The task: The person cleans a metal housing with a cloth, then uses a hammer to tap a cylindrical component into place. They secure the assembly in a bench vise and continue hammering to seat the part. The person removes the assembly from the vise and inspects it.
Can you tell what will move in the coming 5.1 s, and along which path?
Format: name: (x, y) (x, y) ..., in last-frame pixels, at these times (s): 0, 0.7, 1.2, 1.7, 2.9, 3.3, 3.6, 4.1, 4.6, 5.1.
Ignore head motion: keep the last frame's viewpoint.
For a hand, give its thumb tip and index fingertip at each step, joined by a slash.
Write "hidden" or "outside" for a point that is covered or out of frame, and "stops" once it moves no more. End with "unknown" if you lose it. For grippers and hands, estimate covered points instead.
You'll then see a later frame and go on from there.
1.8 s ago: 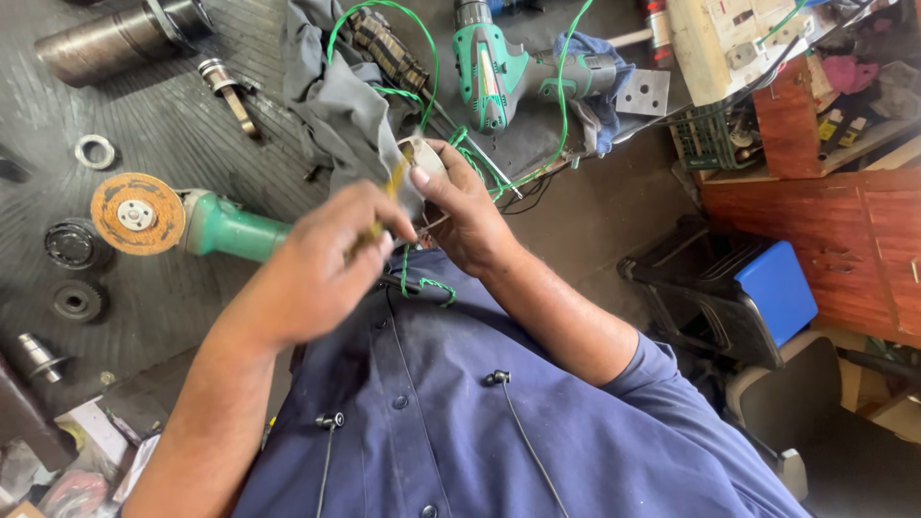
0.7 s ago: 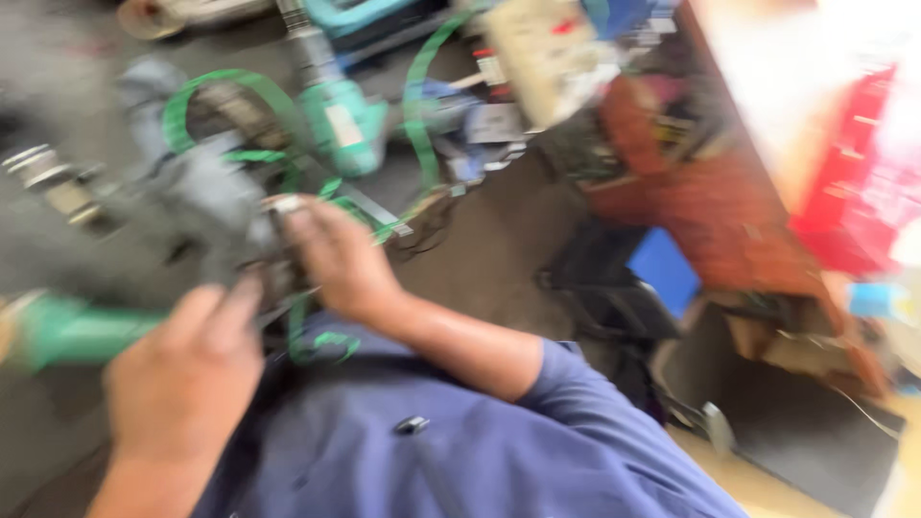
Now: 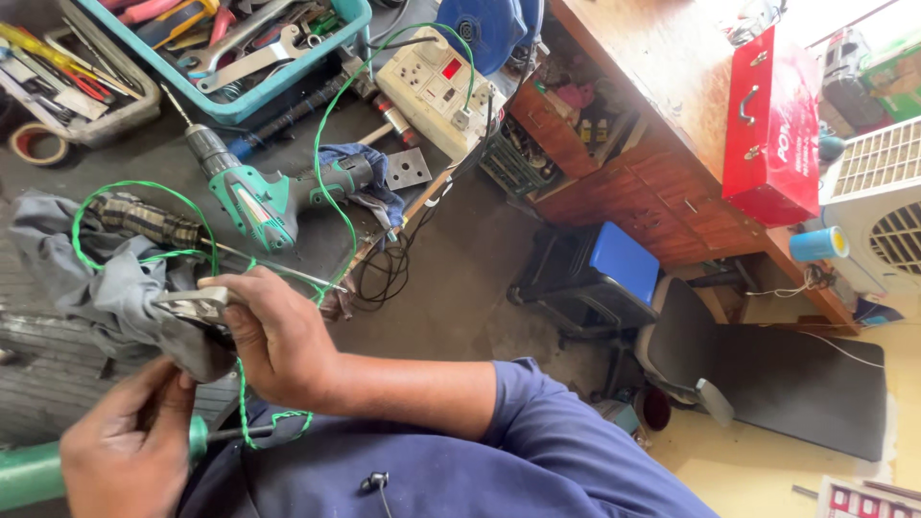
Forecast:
silver cast metal bearing housing: (199, 314) (233, 324) (221, 368) (219, 334) (223, 348) (219, 344) (222, 332) (235, 331) (230, 341) (224, 362)
grey cloth: (122, 295) (144, 333) (139, 345) (145, 347) (125, 331) (132, 322) (137, 316) (131, 337) (138, 320) (160, 323)
small yellow screwdriver: hidden hidden hidden hidden (175, 401) (207, 378) (228, 362) (187, 390) hidden hidden
left hand: (191, 370)/(181, 350) (199, 413)/(199, 381) (196, 449)/(219, 405) (213, 407)/(211, 384) (193, 390)/(165, 390) (181, 376)/(172, 379) (228, 394)/(208, 365) (177, 422)/(166, 402) (206, 385)/(194, 382) (211, 418)/(229, 386)
right hand: (225, 314)/(209, 293) (238, 305)/(218, 298) (210, 352)/(199, 338) (254, 306)/(235, 300) (238, 317)/(228, 310) (237, 321)/(227, 311) (243, 304)/(228, 302) (214, 359)/(223, 304) (252, 292)/(236, 303) (219, 332)/(220, 323)

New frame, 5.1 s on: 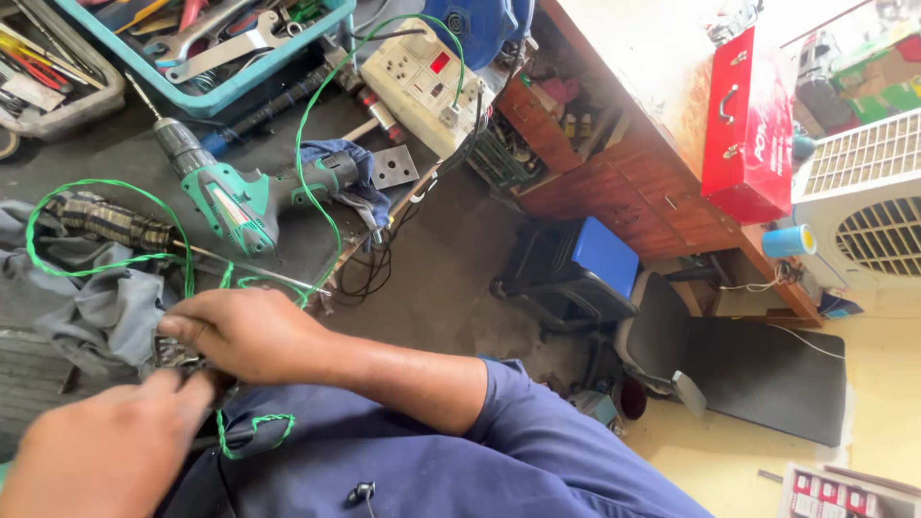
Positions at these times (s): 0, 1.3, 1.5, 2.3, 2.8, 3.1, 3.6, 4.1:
silver cast metal bearing housing: (184, 353) (183, 301) (186, 299) (194, 292) (181, 296) (177, 280) (177, 275) (208, 291)
grey cloth: (108, 309) (85, 304) (89, 306) (99, 295) (77, 300) (160, 345) (126, 295) (106, 297)
left hand: (171, 416)/(191, 380) (168, 366)/(157, 375) (149, 376)/(149, 370) (136, 367)/(125, 339) (164, 341)/(160, 330) (162, 296)/(166, 295) (162, 338)/(169, 328) (176, 359)/(171, 344)
right hand: (178, 319)/(180, 310) (223, 259)/(200, 255) (216, 263)/(197, 255) (229, 247)/(199, 254) (207, 261)/(197, 264) (215, 271)/(209, 262) (219, 236)/(217, 233) (227, 233)/(212, 242)

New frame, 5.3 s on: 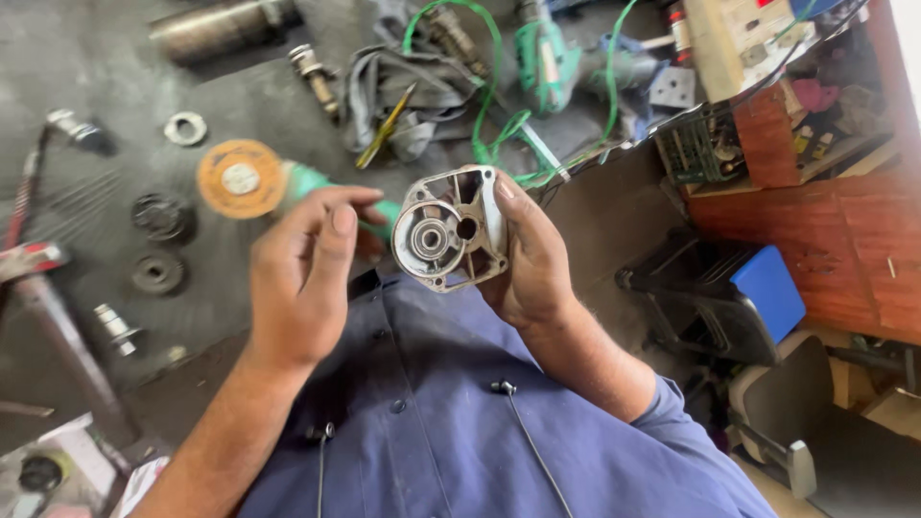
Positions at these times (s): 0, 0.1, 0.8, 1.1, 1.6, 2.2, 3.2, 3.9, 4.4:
silver cast metal bearing housing: (450, 230) (398, 254) (227, 356) (232, 369) (264, 345) (210, 383) (178, 410) (209, 399) (251, 395)
short steel shaft with flange: (117, 329) (117, 329) (117, 329) (117, 329) (117, 329) (209, 380) (211, 395) (233, 385) (252, 382)
left hand: (360, 215)/(370, 192) (322, 269)/(341, 234) (195, 374)/(198, 350) (193, 370)/(201, 345) (82, 366)/(57, 338) (136, 446)/(117, 408) (151, 438)/(168, 420) (176, 424)/(190, 421) (182, 411)/(207, 394)
right hand: (505, 182)/(461, 173) (449, 210)/(409, 197) (232, 371)/(253, 325) (305, 317)/(270, 338) (311, 310)/(264, 292) (248, 367)/(211, 326) (184, 411)/(176, 369) (211, 403)/(203, 360) (290, 387)/(272, 346)

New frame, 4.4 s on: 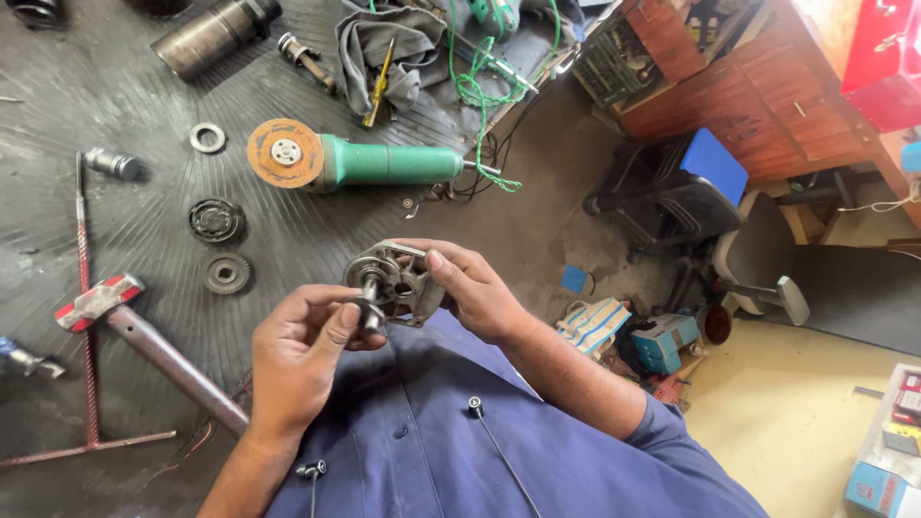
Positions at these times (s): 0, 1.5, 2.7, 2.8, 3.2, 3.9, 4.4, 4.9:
silver cast metal bearing housing: (396, 283) (569, 216) (574, 207) (574, 211) (605, 208) (595, 211) (609, 215) (605, 216)
short steel shaft with flange: (370, 305) (523, 220) hidden hidden (641, 193) (659, 201) (619, 211) (601, 215)
left hand: (351, 308)/(360, 296) (520, 229)/(508, 205) (604, 242)/(634, 206) (597, 242)/(621, 210) (623, 211)/(623, 157) (625, 218)/(648, 185) (594, 233)/(612, 208) (579, 234)/(589, 225)
right hand: (430, 257)/(392, 248) (587, 203)/(561, 200) (583, 204)/(562, 207) (582, 208)/(561, 206) (626, 205)/(598, 195) (595, 219)/(592, 197) (602, 224)/(604, 202) (598, 225)/(600, 203)

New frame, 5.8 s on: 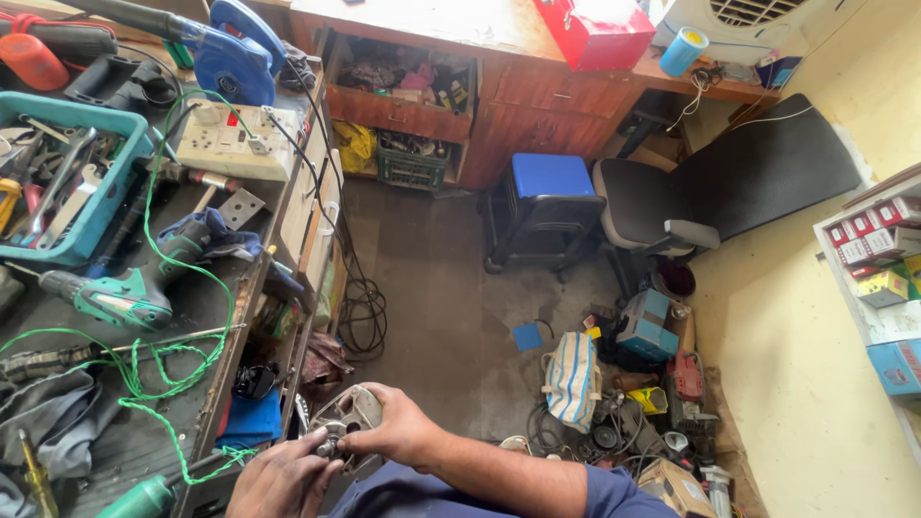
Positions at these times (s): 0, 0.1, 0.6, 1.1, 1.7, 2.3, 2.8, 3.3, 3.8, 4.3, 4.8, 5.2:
short steel shaft with flange: (330, 439) (329, 440) (329, 444) (330, 441) (323, 440) (327, 437) (327, 439) (331, 432) (333, 431) (333, 421) stops
left hand: (336, 458)/(318, 457) (345, 459)/(320, 452) (351, 468)/(308, 442) (337, 462)/(322, 445) (337, 464)/(328, 443) (337, 458)/(327, 445) (333, 457)/(319, 443) (343, 453)/(332, 422) (348, 448)/(325, 416) (339, 440)/(319, 401) (340, 444)/(334, 417) (344, 442)/(331, 421)
right hand: (342, 444)/(340, 410) (344, 445)/(340, 411) (340, 451)/(335, 416) (341, 447)/(339, 416) (338, 443)/(332, 415) (340, 439)/(336, 414) (342, 439)/(338, 411) (341, 431)/(337, 405) (346, 428)/(342, 399) (346, 419)/(344, 394) stops

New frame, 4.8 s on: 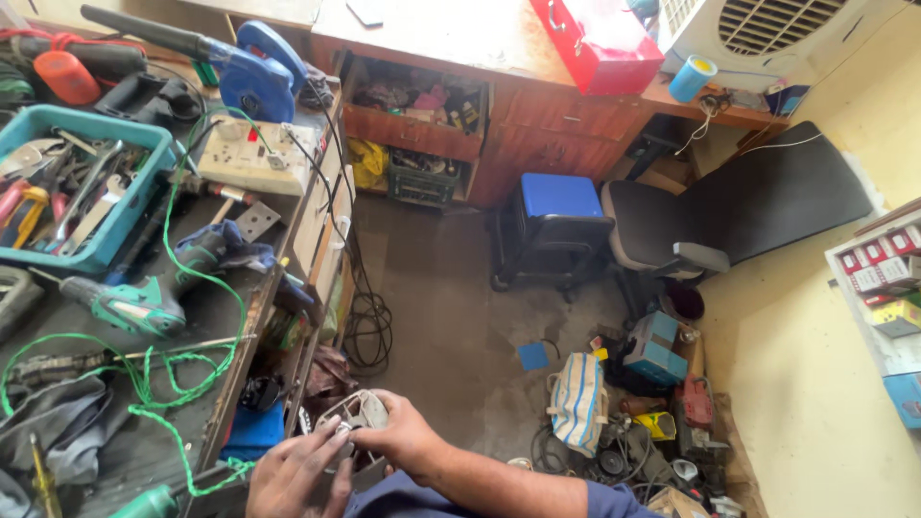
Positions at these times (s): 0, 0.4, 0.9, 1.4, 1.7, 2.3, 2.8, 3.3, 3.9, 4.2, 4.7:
silver cast metal bearing housing: (357, 423) (355, 424) (356, 424) (355, 424) (359, 419) (359, 417) (359, 417) (362, 417) (367, 408) (367, 424) (332, 460)
short steel shaft with flange: (343, 435) (339, 437) (341, 438) (336, 439) (338, 434) (340, 434) (340, 435) (346, 434) (349, 428) (351, 440) (315, 484)
left hand: (345, 463)/(341, 435) (349, 462)/(337, 440) (336, 469)/(338, 434) (337, 462)/(320, 421) (340, 458)/(323, 415) (345, 459)/(328, 414) (347, 456)/(330, 411) (360, 447)/(343, 399) (367, 388)/(390, 400) (380, 443)/(370, 391) (353, 488)/(343, 429)
right hand: (350, 435)/(348, 407) (349, 439)/(349, 411) (349, 438)/(347, 413) (348, 441)/(348, 410) (349, 436)/(350, 405) (349, 435)/(351, 405) (350, 435)/(352, 408) (355, 436)/(354, 409) (362, 428)/(362, 403) (361, 442)/(360, 414) (325, 483)/(323, 455)

